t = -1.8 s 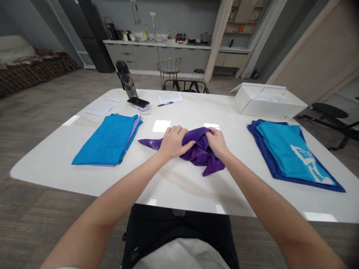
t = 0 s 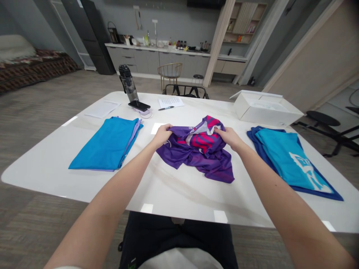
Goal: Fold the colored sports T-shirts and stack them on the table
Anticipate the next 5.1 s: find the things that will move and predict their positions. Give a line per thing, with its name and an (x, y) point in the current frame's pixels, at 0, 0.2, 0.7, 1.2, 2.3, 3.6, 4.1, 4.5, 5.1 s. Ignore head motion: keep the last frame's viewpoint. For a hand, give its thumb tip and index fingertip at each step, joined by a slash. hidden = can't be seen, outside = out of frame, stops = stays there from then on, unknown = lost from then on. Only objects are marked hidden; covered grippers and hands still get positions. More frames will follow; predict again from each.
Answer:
purple sports T-shirt with a pink patterned sleeve: (199, 150) (197, 153) (196, 145) (191, 154) (194, 152) (196, 147) (196, 146) (198, 145) (198, 138)
left hand: (173, 131)/(175, 132) (178, 126)/(178, 130) (172, 113)/(173, 121) (177, 131)/(173, 135) (164, 127)/(164, 126) (183, 129)/(179, 128) (183, 122)/(177, 118) (186, 121)/(183, 115) (196, 166)/(195, 162)
right hand: (213, 129)/(213, 131) (212, 147)/(211, 143) (223, 132)/(218, 129) (193, 140)/(192, 140) (222, 139)/(220, 134) (201, 128)/(204, 127) (202, 125)/(204, 121) (202, 122)/(204, 119) (204, 169)/(202, 167)

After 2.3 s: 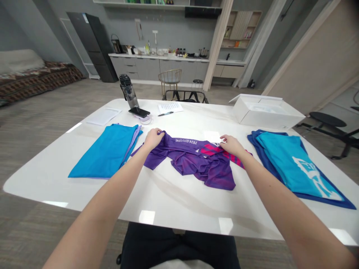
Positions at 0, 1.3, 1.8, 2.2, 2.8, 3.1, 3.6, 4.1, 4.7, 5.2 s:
purple sports T-shirt with a pink patterned sleeve: (194, 158) (196, 153) (196, 151) (198, 150) (196, 144) (199, 148) (204, 161) (195, 163) (196, 167) (193, 169)
left hand: (163, 133)/(162, 132) (182, 135)/(178, 133) (182, 127)/(176, 123) (185, 126)/(182, 120) (195, 173)/(194, 168) (198, 177)/(198, 174) (202, 184)/(199, 177) (178, 196)/(174, 189) (176, 202)/(168, 186) (171, 150)/(165, 140)
right hand: (222, 144)/(220, 138) (200, 133)/(203, 132) (201, 130)/(203, 126) (201, 127)/(203, 123) (204, 175)/(201, 173) (210, 185)/(209, 182) (258, 209)/(257, 205) (215, 195)/(218, 192) (222, 203)/(232, 202) (212, 160)/(214, 153)

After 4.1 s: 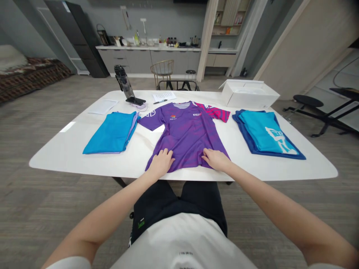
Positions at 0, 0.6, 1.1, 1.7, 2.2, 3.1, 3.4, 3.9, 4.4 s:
purple sports T-shirt with a pink patterned sleeve: (186, 134) (187, 137) (186, 142) (188, 148) (190, 143) (186, 139) (185, 138) (190, 143) (196, 141)
left hand: (174, 159)/(171, 155) (172, 162)/(166, 153) (166, 128)/(161, 121) (163, 112)/(162, 111) (168, 108)/(166, 106) (151, 105)/(149, 106) (153, 102)/(153, 101) (175, 112)/(170, 109) (200, 105)/(200, 104)
right hand: (203, 156)/(205, 156) (208, 162)/(216, 162) (201, 134)/(203, 129) (205, 109)/(208, 109) (206, 107)/(212, 105) (174, 113)/(175, 110) (173, 111)/(174, 108) (207, 107)/(212, 107) (226, 106)/(225, 108)

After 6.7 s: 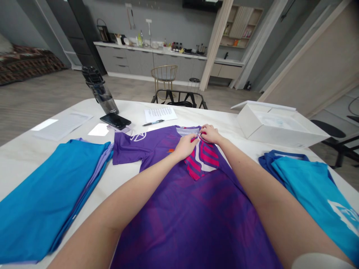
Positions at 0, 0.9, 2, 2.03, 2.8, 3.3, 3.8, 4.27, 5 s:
purple sports T-shirt with a pink patterned sleeve: (191, 194) (182, 192) (181, 210) (181, 211) (181, 209) (181, 224) (179, 238) (176, 218) (175, 193)
left hand: (198, 139)/(199, 139) (170, 132)/(168, 126) (166, 147)/(169, 142) (165, 147)/(167, 142) (211, 192)/(216, 185) (228, 214)/(229, 211) (201, 263)/(205, 257) (205, 242)/(203, 232) (171, 133)/(167, 133)
right hand: (202, 135)/(199, 134) (197, 133)/(199, 130) (191, 151)/(192, 152) (191, 151)/(193, 152) (220, 196)/(222, 189) outside outside (213, 237)/(214, 237) (198, 130)/(198, 125)

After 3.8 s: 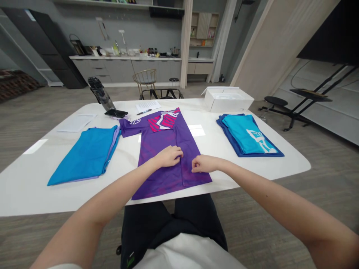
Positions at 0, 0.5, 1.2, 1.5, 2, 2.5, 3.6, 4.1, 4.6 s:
left hand: (180, 158)/(182, 158) (182, 153)/(181, 152) (157, 114)/(155, 116) (158, 114)/(156, 116) (142, 116)/(141, 116) (138, 117)/(137, 117) (152, 101)/(151, 105) (158, 113)/(160, 112) (156, 114)/(154, 115)
right hand: (193, 173)/(196, 174) (186, 152)/(187, 153) (176, 110)/(176, 108) (176, 110)/(177, 111) (164, 109)/(165, 109) (146, 116)/(145, 116) (155, 106)/(155, 110) (168, 115)/(169, 116) (172, 112)/(171, 116)

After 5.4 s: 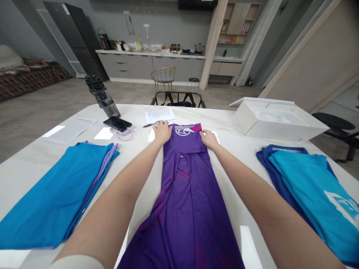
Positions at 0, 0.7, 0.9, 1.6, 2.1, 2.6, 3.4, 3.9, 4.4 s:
purple sports T-shirt with a pink patterned sleeve: (186, 187) (186, 200) (185, 203) (186, 213) (186, 219) (188, 230) (186, 255) (182, 262) (180, 240)
left hand: (171, 126)/(168, 123) (172, 169)/(173, 166) (174, 192)/(171, 185) (155, 233)/(152, 228) outside outside outside outside outside
right hand: (200, 132)/(200, 133) (179, 169)/(176, 168) (177, 182)/(174, 181) (170, 209)/(168, 207) (177, 241)/(172, 235) outside outside outside outside

